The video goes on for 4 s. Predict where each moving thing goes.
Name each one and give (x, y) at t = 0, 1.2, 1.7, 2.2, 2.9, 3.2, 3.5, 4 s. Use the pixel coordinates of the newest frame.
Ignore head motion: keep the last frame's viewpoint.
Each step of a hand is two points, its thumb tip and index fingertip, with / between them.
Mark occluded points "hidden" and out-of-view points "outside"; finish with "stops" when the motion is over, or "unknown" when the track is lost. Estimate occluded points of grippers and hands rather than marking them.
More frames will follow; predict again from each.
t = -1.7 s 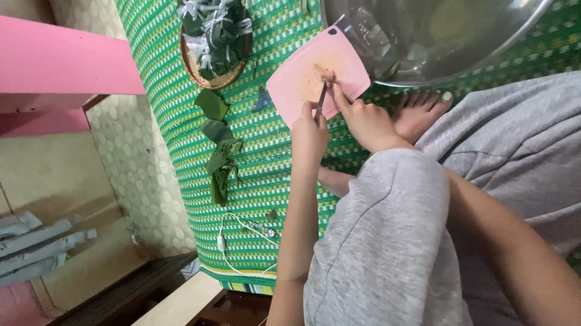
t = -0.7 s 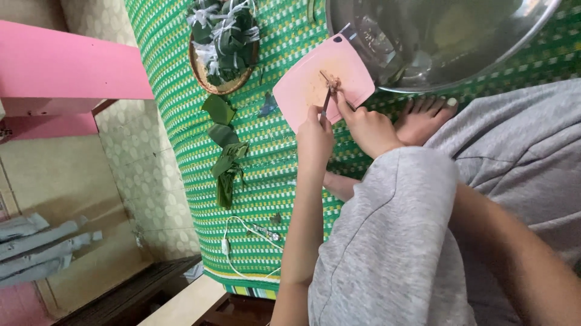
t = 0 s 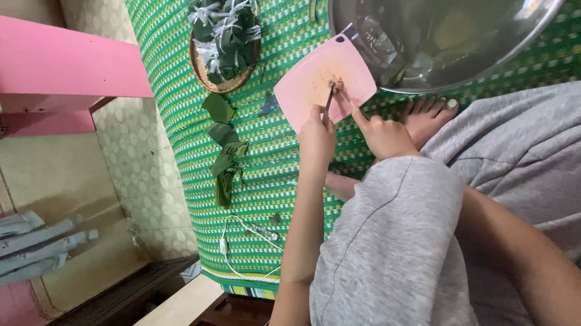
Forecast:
right hand: (375, 123)/(351, 101) (364, 121)/(348, 98) (379, 116)/(352, 96) (389, 114)/(357, 96) (382, 104)/(354, 91) (386, 107)/(355, 92) (390, 99)/(353, 88) (389, 103)/(355, 90)

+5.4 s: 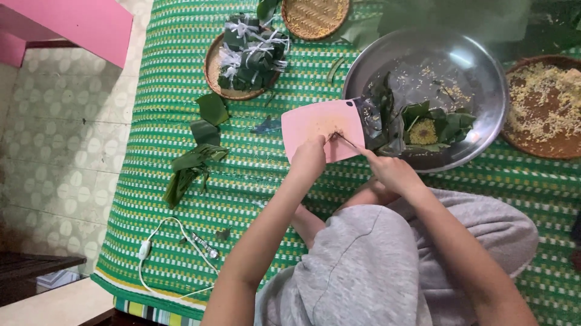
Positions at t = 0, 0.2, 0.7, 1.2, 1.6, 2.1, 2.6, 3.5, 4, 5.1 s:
dark knife with black handle: (358, 148) (362, 147) (355, 146) (345, 140) (345, 139) (348, 149) (348, 152) (342, 139) stops
right hand: (377, 164)/(359, 148) (383, 163)/(366, 147) (372, 162)/(359, 146) (361, 158)/(350, 146) (363, 159)/(353, 146) (363, 166)/(347, 147) (362, 173)/(348, 150) (357, 159)/(346, 143) (354, 158)/(343, 138) (357, 162)/(345, 140)

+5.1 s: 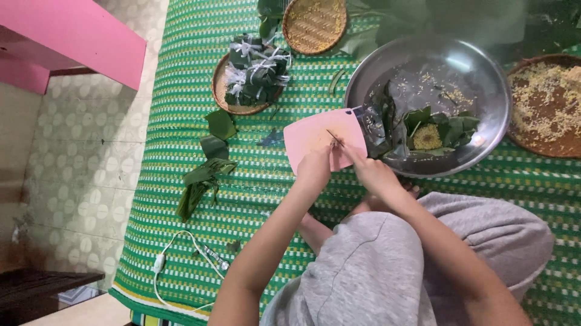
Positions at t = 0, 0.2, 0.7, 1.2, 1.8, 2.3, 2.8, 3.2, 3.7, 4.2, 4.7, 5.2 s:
small knife with blue handle: (331, 147) (329, 147) (328, 151) (318, 147) (293, 150) (293, 155) (321, 154) (330, 154) (324, 149) (332, 142) stops
dark knife with black handle: (343, 146) (342, 146) (366, 153) (365, 148) (366, 148) (358, 149) (371, 153) (376, 154) (371, 140) (356, 139) (356, 144) (356, 144)
small piece of raw meat: (337, 142) (335, 142) (339, 147) (339, 147) (339, 147) (339, 147) (339, 147) (343, 142) (340, 135) (332, 131) stops
left hand: (324, 163)/(328, 151) (322, 161)/(327, 150) (320, 167)/(321, 162) (311, 160)/(312, 151) (297, 161)/(289, 148) (298, 168)/(290, 156) (322, 167)/(318, 153) (326, 166)/(324, 157) (323, 159)/(320, 149) (327, 157)/(331, 142) (331, 158)/(332, 147) (328, 159)/(330, 148)
right hand: (361, 166)/(348, 145) (358, 167)/(344, 146) (385, 176)/(371, 155) (382, 170)/(373, 149) (381, 172)/(374, 151) (378, 173)/(369, 153) (387, 172)/(378, 154) (404, 172)/(391, 162) (391, 158)/(380, 147) (364, 160)/(359, 147) (368, 164)/(365, 157) (367, 162)/(364, 155)

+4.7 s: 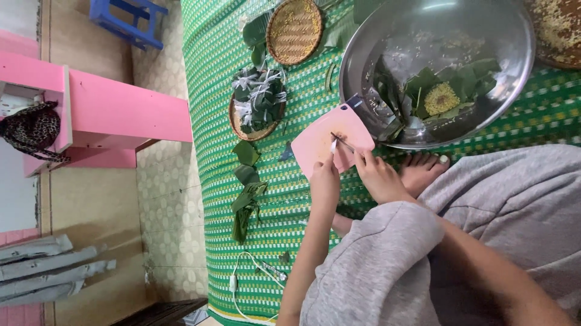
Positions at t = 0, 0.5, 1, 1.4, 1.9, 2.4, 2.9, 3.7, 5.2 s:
dark knife with black handle: (350, 148) (350, 148) (350, 146) (357, 150) (354, 147) (351, 146) (354, 145) (354, 149) (365, 154)
left hand: (332, 167)/(332, 155) (332, 168)/(332, 155) (333, 172)/(332, 157) (335, 173)/(334, 156) (335, 175)/(335, 157) (334, 176)/(334, 157) (334, 177)/(334, 157) stops
right hand: (368, 163)/(362, 158) (366, 162)/(360, 156) (368, 162)/(358, 155) (376, 168)/(364, 157) (373, 167)/(362, 157) (369, 167)/(357, 155) (367, 163)/(355, 148) (373, 168)/(360, 157) (386, 173)/(371, 157)

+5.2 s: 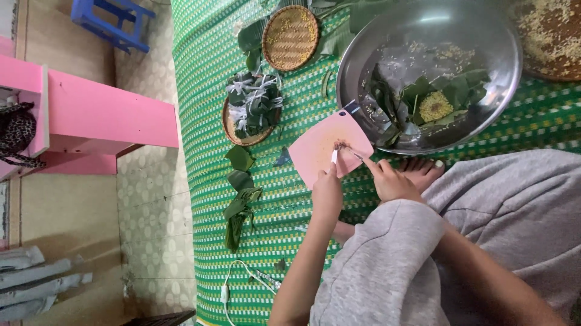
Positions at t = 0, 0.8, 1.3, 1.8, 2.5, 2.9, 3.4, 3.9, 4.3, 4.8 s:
right hand: (381, 176)/(365, 159) (371, 169)/(376, 165) (367, 168)/(371, 163) (374, 173)/(375, 172) (369, 167)/(373, 166) (361, 171)/(365, 168) (362, 176)/(361, 171) (370, 178)/(365, 171) (376, 177)/(368, 170) (376, 177)/(368, 169)

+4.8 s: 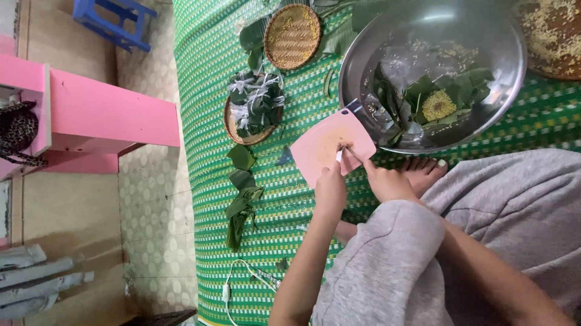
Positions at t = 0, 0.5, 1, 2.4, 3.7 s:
small knife with blue handle: (339, 158) (341, 159) (340, 159) (328, 162) (302, 155)
dark knife with black handle: (359, 158) (359, 158) (374, 172) (362, 147) (361, 150)
left hand: (336, 182)/(336, 166) (340, 186)/(338, 168) (338, 183)/(338, 166) (326, 182)/(325, 164) (294, 169)/(298, 151)
right hand: (379, 176)/(371, 168) (377, 173)/(370, 167) (384, 181)/(385, 180) (376, 170)/(371, 149) (375, 170)/(375, 152)

